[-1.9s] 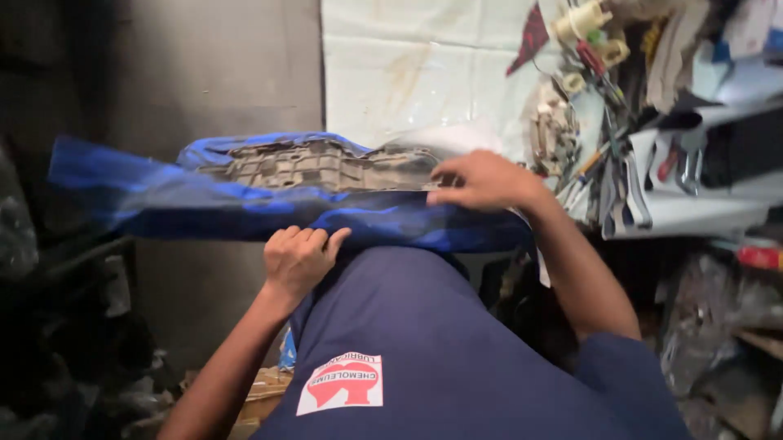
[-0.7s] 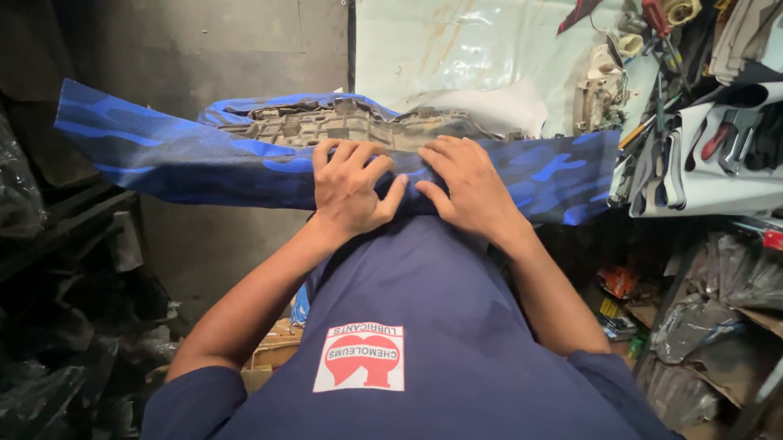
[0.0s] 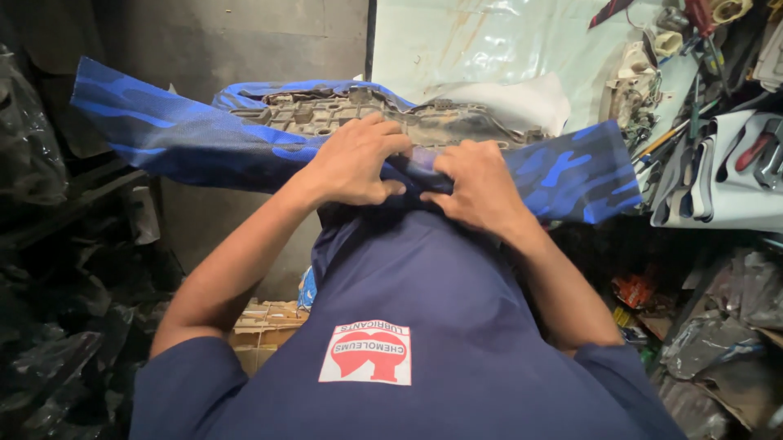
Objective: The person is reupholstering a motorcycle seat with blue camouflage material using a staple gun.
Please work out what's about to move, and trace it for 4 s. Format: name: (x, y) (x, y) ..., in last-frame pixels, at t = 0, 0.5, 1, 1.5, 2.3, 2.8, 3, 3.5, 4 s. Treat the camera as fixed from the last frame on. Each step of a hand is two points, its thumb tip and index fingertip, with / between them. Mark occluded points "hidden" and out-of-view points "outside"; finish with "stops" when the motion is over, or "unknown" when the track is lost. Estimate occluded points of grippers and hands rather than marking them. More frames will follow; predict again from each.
motorcycle seat with blue camouflage cover: (373, 137) (373, 132) (382, 132) (381, 145) (379, 144) (376, 144) (373, 146) (373, 147) (378, 160)
left hand: (397, 190)/(403, 153) (395, 192)/(408, 168) (403, 184)/(413, 170) (409, 186)/(416, 141) (406, 167)/(421, 136) (405, 199)/(404, 178) (411, 189)/(405, 168) (407, 181)/(401, 169) (410, 201)/(402, 163)
right hand: (424, 201)/(435, 172) (425, 198)/(432, 176) (439, 192)/(440, 178) (432, 172)/(454, 162) (415, 195)/(430, 154) (417, 174)/(435, 159) (434, 147)/(453, 139) (411, 185)/(418, 168) (419, 166)/(430, 168)

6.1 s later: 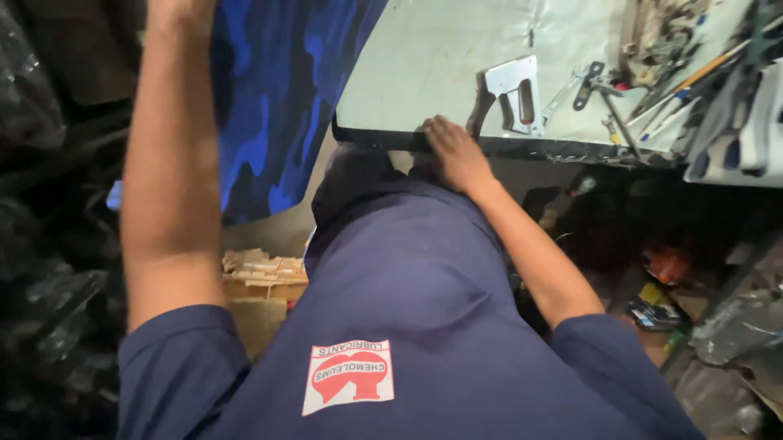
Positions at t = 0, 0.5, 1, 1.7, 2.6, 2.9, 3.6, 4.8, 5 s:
motorcycle seat with blue camouflage cover: hidden hidden hidden (412, 131) (389, 32) (384, 45) (381, 52) (400, 67) (405, 60)
silver staple gun with red handle: (511, 93) (511, 93) (511, 93) (511, 93) (511, 93) (486, 146) (431, 154) stops
right hand: (431, 159)/(431, 125) (392, 201)/(399, 157) (426, 184)/(457, 151) (440, 123)/(426, 113) (476, 102)/(452, 95) (451, 154)/(491, 144) (431, 166)/(438, 174) (421, 166)/(428, 171) (416, 159)/(431, 165)

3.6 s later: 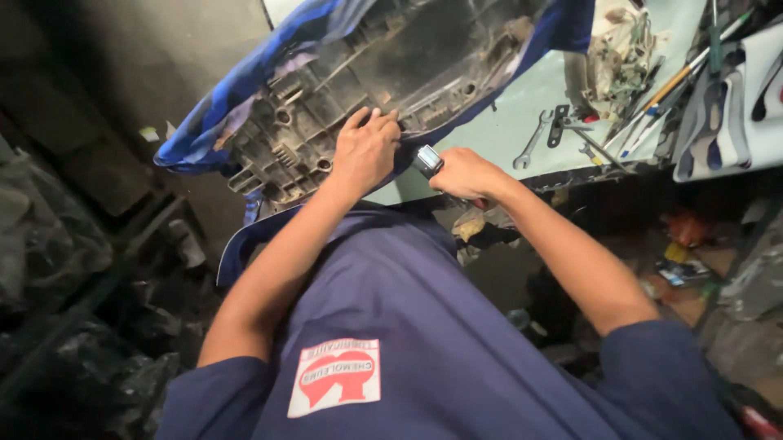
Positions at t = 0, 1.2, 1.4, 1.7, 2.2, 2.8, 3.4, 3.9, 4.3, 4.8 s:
motorcycle seat with blue camouflage cover: (367, 86) (388, 96) (391, 88) (392, 83) (385, 105) (395, 93) (429, 65) (361, 11) outside outside
silver staple gun with red handle: (437, 167) (443, 170) (442, 166) (442, 172) (482, 189) (513, 153) (556, 142) (540, 146) stops
left hand: (396, 144)/(392, 135) (375, 125)/(375, 102) (374, 123)/(375, 99) (375, 120)/(377, 97) (375, 118)/(379, 99) (479, 151)/(481, 96) (436, 150)/(437, 61) (385, 47)/outside outside outside
right hand: (437, 183)/(446, 188) (428, 183)/(435, 187) (421, 177)/(438, 179) (432, 191)/(438, 184) (474, 216)/(485, 201) (513, 181)/(526, 165) (536, 158)/(555, 134) (452, 24)/outside outside outside

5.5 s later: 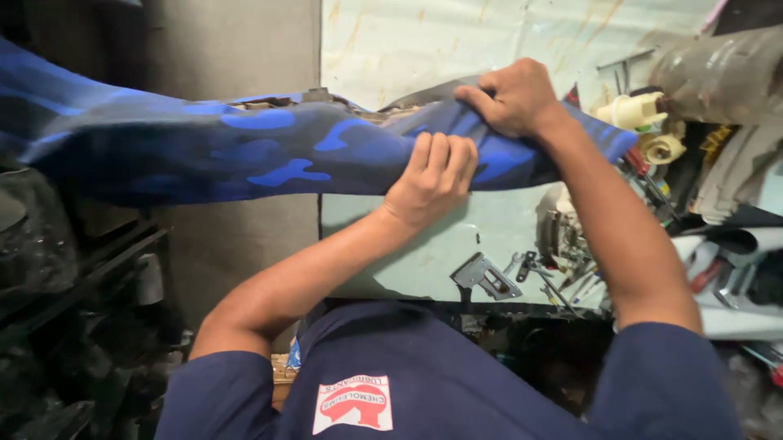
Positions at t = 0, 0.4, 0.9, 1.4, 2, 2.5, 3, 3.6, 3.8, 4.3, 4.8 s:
motorcycle seat with blue camouflage cover: (343, 144) (346, 137) (354, 145) (370, 158) (362, 162) (372, 167) (375, 177) (369, 211) (356, 208) (347, 210) (347, 210)
left hand: (457, 159)/(456, 139) (473, 169)/(490, 139) (464, 169)/(462, 150) (438, 198)/(451, 161) (437, 175)/(438, 149) (454, 190)/(465, 160) (447, 190)/(450, 169) (403, 290)/(413, 279) (406, 280)/(411, 272) (414, 259)/(388, 221) (411, 260)/(392, 224)
right hand: (459, 96)/(496, 101) (463, 75)/(490, 96) (508, 172)/(513, 158) (479, 166)/(484, 145) (447, 182)/(463, 152) (455, 164)/(464, 151) (452, 189)/(462, 169) (435, 278)/(437, 276) (435, 275)/(435, 268) (433, 272)/(438, 266) (470, 273)/(470, 272)

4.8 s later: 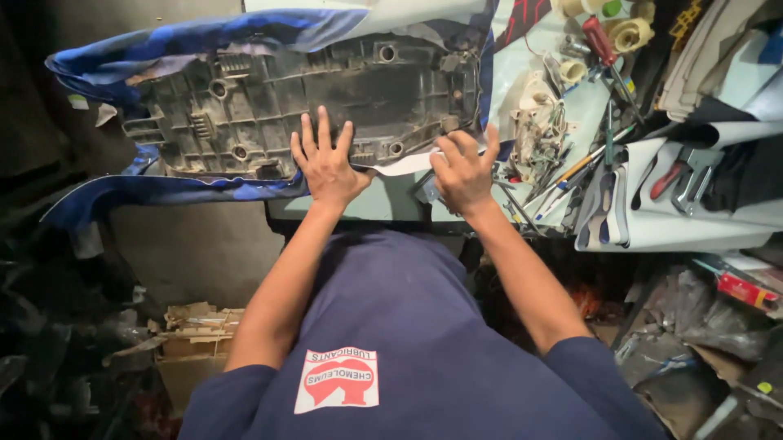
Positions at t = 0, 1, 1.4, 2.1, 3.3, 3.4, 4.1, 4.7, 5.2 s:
motorcycle seat with blue camouflage cover: (300, 108) (307, 108) (305, 106) (303, 106) (286, 103) (286, 107) (357, 186) (269, 152) (258, 130)
silver staple gun with red handle: (431, 188) (444, 202) (446, 169) (443, 179) (421, 165) (420, 185) (457, 337) (454, 218) (447, 208)
left hand: (374, 168)/(351, 125) (375, 172)/(353, 127) (376, 165)/(351, 126) (378, 162)/(348, 121) (361, 165)/(356, 123) (360, 183)/(353, 126) (281, 232)/(331, 168) (319, 230)/(345, 194) (330, 226)/(346, 193)
right hand: (437, 169)/(437, 166) (448, 223)/(441, 207) (441, 177)/(436, 171) (437, 205)/(432, 192) (405, 176)/(417, 180) (408, 189)/(419, 189) (447, 373)/(443, 336) (453, 239)/(457, 229) (441, 231)/(447, 212)

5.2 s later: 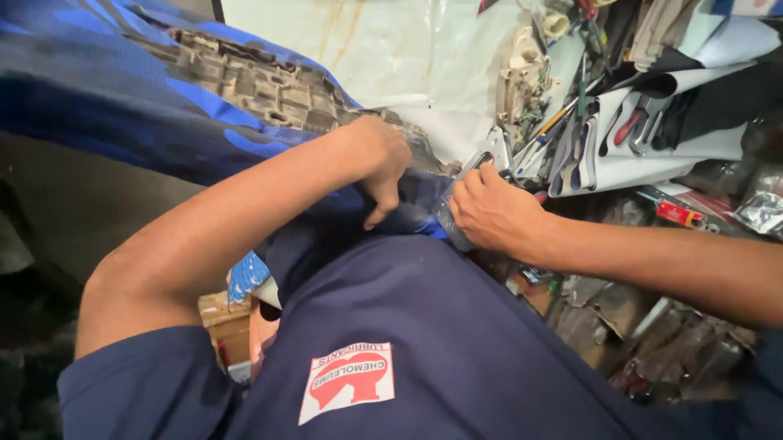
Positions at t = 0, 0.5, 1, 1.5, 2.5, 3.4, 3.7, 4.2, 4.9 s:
motorcycle seat with blue camouflage cover: (269, 122) (259, 111) (246, 123) (248, 112) (245, 104) (401, 128) (384, 108) (406, 116) (420, 129)
silver staple gun with red handle: (471, 189) (469, 198) (450, 186) (443, 194) (442, 192) (516, 276) (485, 226) (454, 191) hidden
left hand: (363, 223)/(369, 184) (359, 222)/(373, 183) (357, 219)/(374, 175) (351, 229)/(380, 180) (357, 217)/(379, 190) (358, 233)/(368, 158) (389, 198)/(388, 141) (402, 208)/(400, 155) (498, 219)/(503, 214)
right hand: (471, 214)/(476, 195) (475, 212)/(472, 196) (454, 204)/(452, 187) (442, 216)/(439, 196) (441, 213)/(439, 196) (531, 297)/(530, 285) (492, 248)/(494, 238) (463, 197)/(468, 181) (494, 181)/(493, 170)

